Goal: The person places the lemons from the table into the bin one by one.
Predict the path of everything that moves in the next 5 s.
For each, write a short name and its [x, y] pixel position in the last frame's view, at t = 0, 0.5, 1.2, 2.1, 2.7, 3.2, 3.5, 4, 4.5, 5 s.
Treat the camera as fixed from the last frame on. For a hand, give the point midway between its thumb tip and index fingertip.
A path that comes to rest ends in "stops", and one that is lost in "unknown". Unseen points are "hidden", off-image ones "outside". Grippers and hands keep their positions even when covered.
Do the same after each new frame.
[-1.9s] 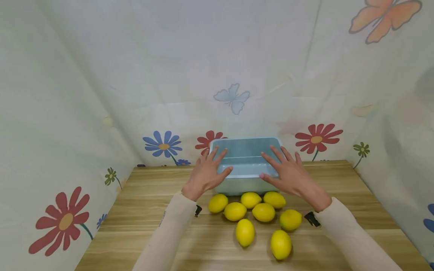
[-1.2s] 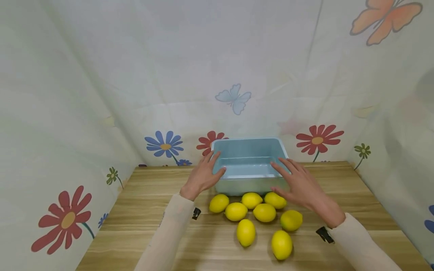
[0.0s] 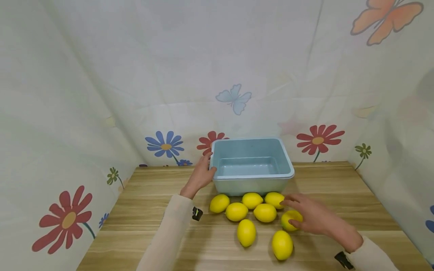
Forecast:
yellow lemon: [292, 221] [291, 221] [290, 223] [288, 210] [281, 192] [278, 184] [276, 178] [269, 167] [262, 152] [257, 146]
right hand: [279, 211] [279, 219] [277, 223] [276, 210] [269, 194] [267, 186] [264, 181] [258, 170] [252, 156] [249, 149]

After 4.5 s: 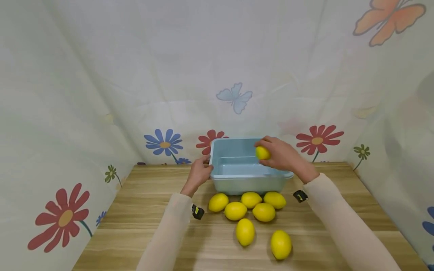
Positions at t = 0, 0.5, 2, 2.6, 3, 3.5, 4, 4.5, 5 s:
yellow lemon: [263, 152] [259, 146] [260, 173] stops
right hand: [252, 155] [249, 149] [249, 151] [249, 151] [247, 157] [249, 164] [253, 183] [259, 200] [263, 219]

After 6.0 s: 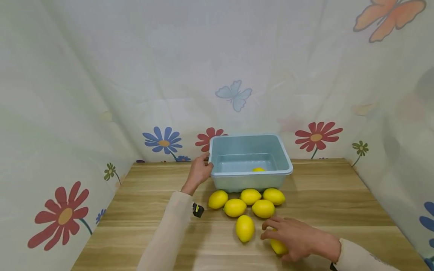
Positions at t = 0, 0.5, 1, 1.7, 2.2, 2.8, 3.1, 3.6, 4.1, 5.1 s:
yellow lemon: [279, 244] [279, 245] [278, 242] [275, 218] [273, 200] [269, 175] [268, 167] [265, 151] [261, 145] [259, 142]
right hand: [265, 246] [268, 248] [268, 245] [264, 221] [260, 203] [257, 179] [256, 171] [253, 157] [250, 150] [249, 146]

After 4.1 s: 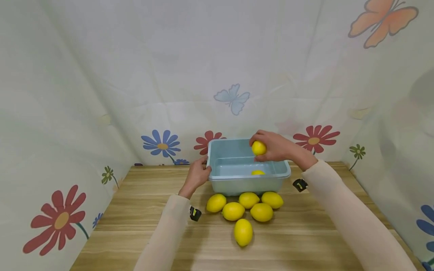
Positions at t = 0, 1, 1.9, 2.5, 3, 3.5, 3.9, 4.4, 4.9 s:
yellow lemon: [259, 148] [257, 145] [258, 149] [258, 153] [263, 168] stops
right hand: [248, 153] [247, 149] [249, 153] [248, 155] [250, 152] [251, 147] [252, 151] [250, 157] [250, 167]

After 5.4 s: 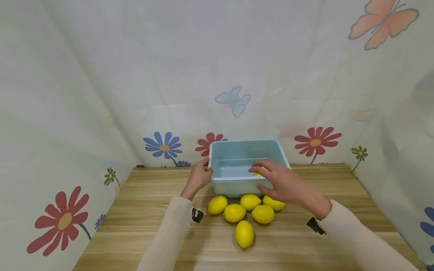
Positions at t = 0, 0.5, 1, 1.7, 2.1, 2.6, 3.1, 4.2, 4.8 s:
yellow lemon: [245, 234] [245, 234] [245, 234] [245, 234] [244, 236] [244, 237] [246, 238] [250, 228] [252, 213]
right hand: [248, 180] [246, 197] [240, 214] [233, 238] [234, 239] [234, 240] [235, 241] [240, 230] [240, 215]

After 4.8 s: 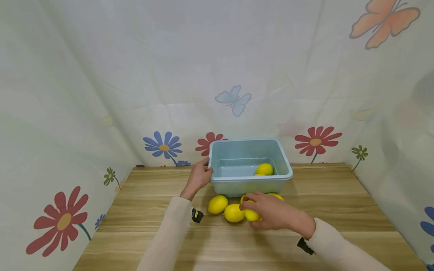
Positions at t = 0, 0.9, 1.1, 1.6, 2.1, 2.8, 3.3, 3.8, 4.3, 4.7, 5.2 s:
yellow lemon: [252, 213] [252, 186] [252, 180] [251, 164] [251, 152] [249, 143] [247, 142] [251, 145] [237, 171] stops
right hand: [240, 215] [239, 190] [239, 183] [238, 166] [239, 155] [239, 146] [239, 146] [243, 148] stops

